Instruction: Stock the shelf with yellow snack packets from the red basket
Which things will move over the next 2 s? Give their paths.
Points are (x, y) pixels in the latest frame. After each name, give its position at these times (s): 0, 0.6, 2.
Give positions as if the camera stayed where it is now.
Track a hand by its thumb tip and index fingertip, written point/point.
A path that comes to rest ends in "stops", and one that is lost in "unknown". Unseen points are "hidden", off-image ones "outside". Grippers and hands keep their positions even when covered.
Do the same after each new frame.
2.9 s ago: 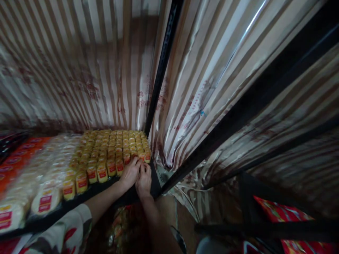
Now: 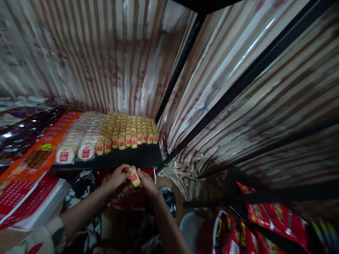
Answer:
yellow snack packet with red label: (135, 176) (141, 151) (147, 139)
left hand: (133, 172)/(132, 170) (139, 150)/(140, 145) (145, 141)/(146, 138)
right hand: (138, 169)/(132, 175) (147, 159)/(145, 152) (150, 150)/(149, 140)

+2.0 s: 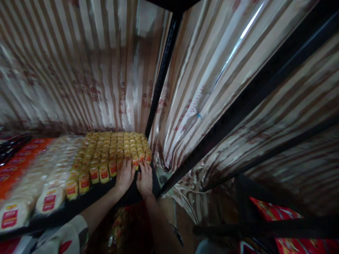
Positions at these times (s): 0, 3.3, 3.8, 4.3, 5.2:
round white rice cracker packet: hidden hidden (68, 238) (55, 231) (50, 204)
right hand: (141, 175)/(138, 163) outside (69, 247)/(69, 238) (50, 232)/(55, 231) (54, 206)/(59, 199)

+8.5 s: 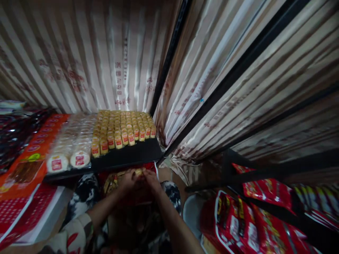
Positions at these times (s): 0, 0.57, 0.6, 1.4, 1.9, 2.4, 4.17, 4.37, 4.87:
yellow snack packet with red label: (139, 172) (141, 163) (142, 161) (150, 147) (150, 139) (149, 136) stops
left hand: (137, 175)/(138, 174) (143, 161)/(142, 159) (143, 160)/(142, 158) (152, 153)/(150, 153) (150, 140)/(150, 137) (149, 140)/(149, 138) unknown

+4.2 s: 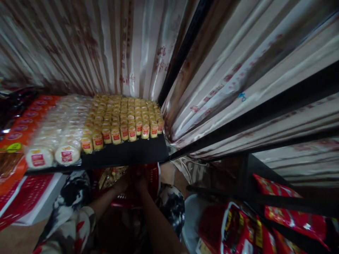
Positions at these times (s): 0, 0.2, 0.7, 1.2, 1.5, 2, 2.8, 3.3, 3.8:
yellow snack packet with red label: hidden hidden hidden (139, 182) (138, 187) (143, 174) (169, 133) (166, 132) (164, 130)

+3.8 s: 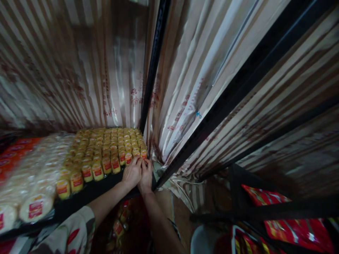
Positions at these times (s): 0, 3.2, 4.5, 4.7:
yellow snack packet with red label: hidden (109, 232) (118, 169) (120, 167)
left hand: (139, 167)/(143, 158) (114, 226)/(109, 221) (118, 170)/(116, 166) (120, 166)/(117, 162)

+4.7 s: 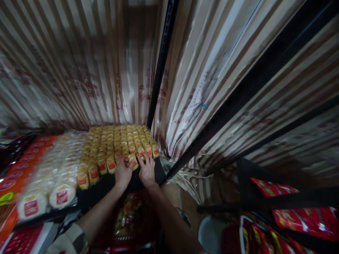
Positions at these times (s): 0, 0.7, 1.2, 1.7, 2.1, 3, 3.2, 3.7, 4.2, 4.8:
yellow snack packet with red label: (133, 162) (135, 155) stops
left hand: (132, 160)/(129, 157) (133, 156)/(131, 150) (135, 159)/(134, 155) (141, 167)/(144, 162) (143, 168)/(145, 159) (145, 165)/(144, 156) (145, 165)/(144, 156) (143, 166)/(144, 157) (138, 167)/(139, 156) (137, 166)/(140, 156)
right hand: (143, 166)/(138, 155) (146, 164)/(147, 151) (146, 165)/(147, 151) (148, 164)/(149, 151) stops

